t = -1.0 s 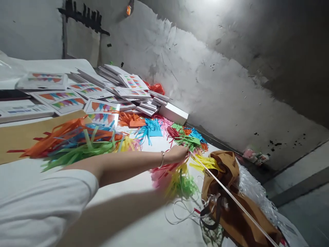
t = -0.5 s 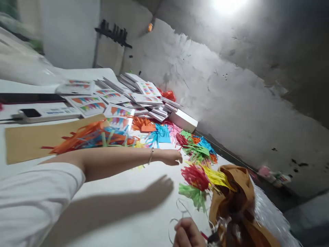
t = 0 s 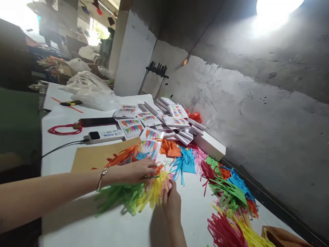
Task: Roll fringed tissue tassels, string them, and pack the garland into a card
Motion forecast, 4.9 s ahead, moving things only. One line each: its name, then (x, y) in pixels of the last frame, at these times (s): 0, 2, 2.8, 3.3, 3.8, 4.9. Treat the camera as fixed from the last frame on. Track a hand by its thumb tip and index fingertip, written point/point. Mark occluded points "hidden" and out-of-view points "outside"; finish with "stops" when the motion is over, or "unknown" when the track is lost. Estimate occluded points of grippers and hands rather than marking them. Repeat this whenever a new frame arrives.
needle with white string: (170, 183) (164, 224) (162, 223) (163, 224) (161, 224) (167, 218)
blue tissue tassel: (139, 159) (139, 159) hidden hidden (142, 166) (165, 152)
orange tissue tassel: (153, 172) hidden (147, 171) (153, 170) (161, 166) (166, 166)
right hand: (165, 188)/(167, 182) (164, 225)/(159, 223) (164, 225)/(159, 223) (164, 225)/(159, 223) (163, 225)/(158, 224) (173, 220)/(166, 218)

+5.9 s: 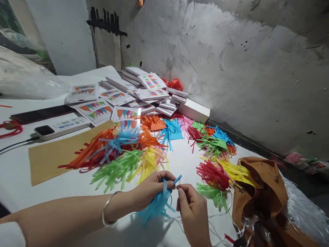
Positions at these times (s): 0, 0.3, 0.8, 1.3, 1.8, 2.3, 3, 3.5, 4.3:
needle with white string: (180, 185) (176, 190) (177, 186) (177, 185) (223, 180) (195, 178) (189, 184) (187, 183) (183, 187)
blue tissue tassel: (157, 204) (157, 206) (156, 205) (153, 210) (152, 218) (142, 221) stops
orange tissue tassel: (149, 141) (149, 141) (149, 141) (149, 141) (149, 141) (153, 157) (163, 200) (162, 202) (162, 204)
left hand: (176, 185)/(174, 182) (175, 189)/(173, 189) (171, 189)/(175, 190) (168, 193)/(174, 194) (163, 223)/(173, 227) unknown
right hand: (180, 188)/(174, 194) (177, 190)/(174, 201) (175, 186)/(175, 185) (176, 185)/(173, 190) (222, 179)/(219, 181) (194, 181)/(193, 181) (188, 189)/(182, 192) (186, 186)/(181, 194) (183, 186)/(181, 198)

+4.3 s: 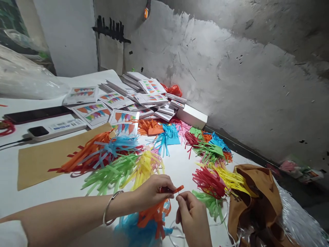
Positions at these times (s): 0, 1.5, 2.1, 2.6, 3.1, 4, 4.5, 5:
needle with white string: (178, 194) (248, 216) (282, 235) (233, 229) (203, 226) (167, 199) (155, 190) (155, 191)
blue tissue tassel: (136, 231) (143, 226) (145, 237) (190, 165) (190, 167) (187, 166) stops
orange tissue tassel: (156, 213) (156, 212) (160, 211) (196, 168) (182, 177) (175, 171) stops
blue tissue tassel: (118, 148) (118, 148) (118, 148) (118, 148) (118, 148) (124, 145) (124, 144) (127, 150)
bunch of red, green, yellow and pink tassels: (209, 189) (209, 189) (209, 189) (207, 190) (203, 183) stops
left hand: (176, 195)/(176, 195) (168, 196)/(171, 200) (169, 231)/(175, 222) (202, 153)/(202, 148) (177, 174)/(184, 173) (124, 146)/(126, 142) (126, 138)/(132, 137) (127, 142)/(135, 141)
right hand: (179, 193)/(176, 206) (265, 202)/(263, 226) (287, 235)/(283, 244) unknown

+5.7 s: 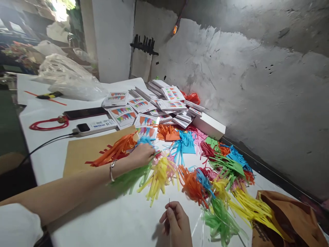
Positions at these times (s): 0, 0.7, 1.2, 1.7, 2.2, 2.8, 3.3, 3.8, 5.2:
needle with white string: (169, 204) (204, 211) (202, 206) (195, 207) (193, 209) (191, 207) (192, 204) (226, 213) hidden
green tissue tassel: (133, 177) (165, 233) (171, 231) (169, 229) (169, 232) (168, 233) (167, 234) (164, 231) outside
yellow tissue tassel: (159, 176) (159, 176) (159, 176) (159, 176) (159, 176) (159, 176) (159, 176) (159, 176) (173, 179)
left hand: (155, 155)/(154, 157) (182, 216)/(184, 211) (196, 210)/(188, 212) (194, 207)/(187, 208) (191, 210)/(186, 211) (192, 210)/(187, 212) (190, 210)/(189, 214) (184, 215)/(184, 218) (178, 169)/(180, 171)
right hand: (170, 206)/(165, 210) (207, 212)/(204, 199) (205, 206)/(200, 201) (195, 209)/(192, 219) (192, 210)/(191, 222) (192, 204)/(191, 207) (192, 205)/(190, 207) (229, 206)/(225, 206) unknown

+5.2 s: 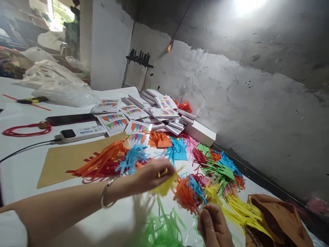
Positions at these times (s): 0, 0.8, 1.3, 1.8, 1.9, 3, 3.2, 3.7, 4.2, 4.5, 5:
needle with white string: hidden (194, 206) (185, 209) (181, 214) (179, 217) (185, 209) (185, 209) (182, 209) (181, 214) (181, 210) (179, 212)
yellow tissue tassel: (164, 184) (157, 226) (159, 229) (156, 231) (156, 232) (154, 238) (154, 237) (155, 230) (155, 232) (156, 233) (154, 240)
left hand: (169, 173)/(171, 175) (180, 209)/(180, 208) (182, 208)/(180, 206) (179, 212)/(177, 217) (178, 212)/(176, 218) (176, 218)/(176, 221) (179, 215)/(179, 217) (178, 207)/(177, 207) (177, 210)/(176, 214) (177, 212)/(177, 218) (175, 217)/(176, 223)

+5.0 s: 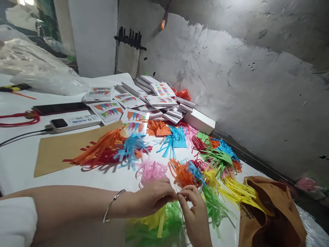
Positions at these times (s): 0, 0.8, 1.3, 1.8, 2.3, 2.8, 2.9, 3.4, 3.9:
needle with white string: (178, 194) (195, 186) (186, 193) (185, 191) (181, 193) (182, 191) (182, 191) (205, 192) (206, 186)
pink tissue tassel: (151, 172) (150, 174) (166, 206) (164, 198) (164, 200) (165, 198) (166, 198) (163, 205) (159, 202)
left hand: (174, 198)/(176, 204) (161, 162)/(157, 164) (183, 201)/(181, 200) (180, 181)/(177, 185) (182, 190)/(178, 197) (181, 193)/(178, 200) (180, 195)/(179, 203) (174, 215)/(173, 220) (147, 128)/(146, 126)
right hand: (180, 193)/(177, 198) (196, 190)/(194, 192) (187, 196)/(181, 198) (187, 194)/(182, 197) (182, 195)/(178, 203) (184, 192)/(181, 193) (182, 193)/(180, 189) (207, 190)/(204, 191) (205, 192)/(204, 190)

